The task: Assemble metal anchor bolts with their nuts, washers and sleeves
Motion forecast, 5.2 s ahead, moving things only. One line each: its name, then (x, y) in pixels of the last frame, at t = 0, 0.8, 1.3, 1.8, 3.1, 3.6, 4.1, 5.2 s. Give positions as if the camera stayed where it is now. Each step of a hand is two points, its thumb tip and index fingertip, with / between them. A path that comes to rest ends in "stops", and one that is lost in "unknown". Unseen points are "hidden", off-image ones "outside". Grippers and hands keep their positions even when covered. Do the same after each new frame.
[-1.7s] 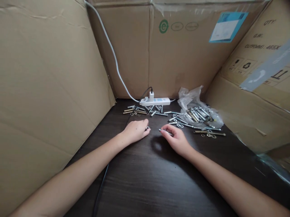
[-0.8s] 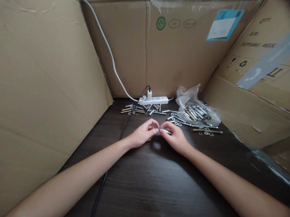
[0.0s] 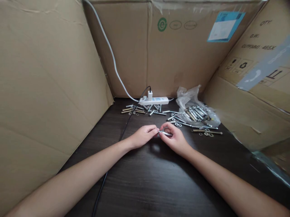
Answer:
left hand: (160, 129)/(155, 137) (158, 127)/(156, 132) (159, 130)/(158, 133) (157, 127)/(157, 132) (159, 132)/(160, 131) (158, 128)/(157, 133) (159, 134)/(160, 130) (158, 132)/(158, 130)

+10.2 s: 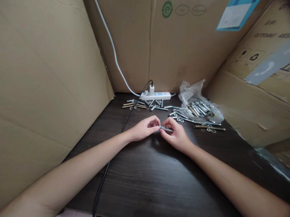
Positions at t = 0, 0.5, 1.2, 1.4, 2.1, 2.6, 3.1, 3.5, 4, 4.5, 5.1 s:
silver anchor bolt with sleeve: (166, 129) (167, 129) (166, 129) (166, 129) (166, 130) (166, 129) (166, 131) (166, 130) (166, 131) (167, 131) (163, 123)
silver hex nut: (160, 127) (160, 127) (160, 127) (160, 128) (159, 128) (160, 127) (160, 129) (160, 128) (160, 129) (161, 129) (158, 120)
left hand: (161, 128)/(160, 128) (161, 125)/(159, 130) (160, 124)/(159, 129) (162, 127)/(159, 132) (161, 125)/(157, 132) (162, 131)/(161, 128) (161, 127)/(158, 132) (161, 126)/(160, 129) (161, 129)/(158, 133) (162, 130)/(159, 133) (158, 121)/(155, 123)
right hand: (161, 131)/(164, 128) (161, 131)/(163, 128) (161, 131)/(163, 128) (161, 132)/(163, 129) (161, 133)/(163, 129) (161, 131)/(163, 129) (160, 133)/(162, 130) (160, 132)/(163, 129) (160, 133)/(163, 130) (161, 133)/(163, 130) (164, 126)/(164, 126)

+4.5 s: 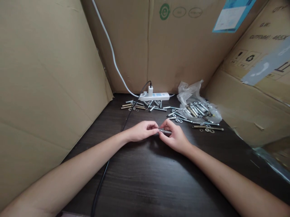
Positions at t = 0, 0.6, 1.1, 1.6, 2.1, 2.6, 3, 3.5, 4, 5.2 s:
silver anchor bolt with sleeve: (165, 131) (162, 124) (200, 110) (200, 109) hidden hidden hidden hidden hidden hidden
silver hex nut: (159, 130) (157, 121) (196, 107) hidden hidden hidden hidden hidden hidden hidden
brass-coloured bolt: (139, 107) (139, 107) (139, 107) (139, 107) (139, 107) (139, 107) (138, 112) (137, 118) (139, 120) (132, 116)
brass-coloured sleeve: (126, 108) (126, 108) (126, 108) (126, 108) hidden hidden hidden hidden hidden (127, 126)
flat washer: hidden hidden hidden hidden hidden hidden hidden (124, 125) (128, 129) (150, 130)
thin spring washer: hidden hidden hidden hidden hidden hidden hidden (134, 120) (135, 121) (144, 130)
left hand: (161, 131)/(158, 133) (157, 121)/(154, 123) (157, 126)/(155, 129) (153, 122)/(152, 126) (133, 114)/(135, 106) (132, 112)/(134, 107) (131, 109)/(136, 108) (132, 111)/(135, 113) (128, 125)/(136, 119) (134, 132)/(130, 131)
right hand: (159, 134)/(162, 131) (163, 127)/(163, 126) (198, 110)/(200, 111) (198, 110)/(199, 111) (195, 111)/(193, 109) (193, 112)/(191, 110) (193, 113)/(191, 110) (187, 114)/(185, 112) (183, 116)/(181, 114) (138, 114)/(135, 114)

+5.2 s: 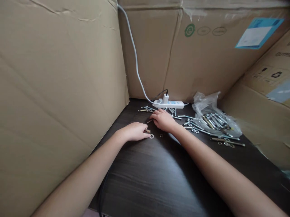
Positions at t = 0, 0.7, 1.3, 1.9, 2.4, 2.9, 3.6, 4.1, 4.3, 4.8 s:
brass-coloured bolt: (150, 121) (177, 131) (181, 141) (178, 142) (179, 143) (178, 142) (178, 143) (181, 142) (180, 143) (180, 144)
brass-coloured sleeve: (147, 131) (164, 138) (167, 134) (175, 138) (176, 140) (177, 140) (184, 142) (189, 143) stops
flat washer: (152, 137) (152, 137) (152, 137) (152, 137) (152, 137) (152, 137) (152, 137) (152, 137) (167, 137) (165, 138)
left hand: (152, 137)/(146, 135) (164, 138)/(162, 139) (163, 137)/(163, 136) (166, 138)/(166, 138) (173, 146)/(174, 143) (173, 145)/(175, 141) (177, 145)/(180, 147) (165, 137)/(169, 136) (165, 138)/(170, 137) (162, 138)/(170, 137)
right hand: (155, 120)/(151, 119) (181, 137)/(180, 135) (184, 145)/(182, 143) (182, 147)/(181, 145) (183, 147)/(177, 143) (180, 145)/(177, 143) (184, 149)/(178, 148) (182, 144)/(181, 148) (181, 145)/(181, 149) (181, 147)/(181, 150)

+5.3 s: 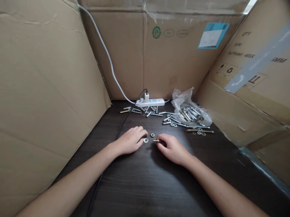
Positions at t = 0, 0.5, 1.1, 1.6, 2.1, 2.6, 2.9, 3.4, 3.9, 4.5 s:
flat washer: (146, 140) (145, 140) (145, 140) (149, 138) (154, 140) (156, 140) stops
thin spring washer: hidden hidden hidden hidden hidden hidden hidden (144, 136) (150, 141) (152, 143)
left hand: (144, 139)/(148, 138) (147, 141)/(148, 140) (147, 142)/(145, 140) (150, 140)/(148, 140) (152, 145)/(154, 143) (153, 144)/(154, 144) (145, 139)/(147, 136) (143, 138)/(144, 139) (151, 142)/(149, 146) (152, 144)/(149, 149)
right hand: (159, 143)/(158, 147) (158, 144)/(159, 147) (158, 144)/(159, 147) (159, 145)/(159, 147) (157, 144)/(157, 147) (154, 146)/(153, 143) (155, 144)/(154, 144) (155, 146)/(153, 143) stops

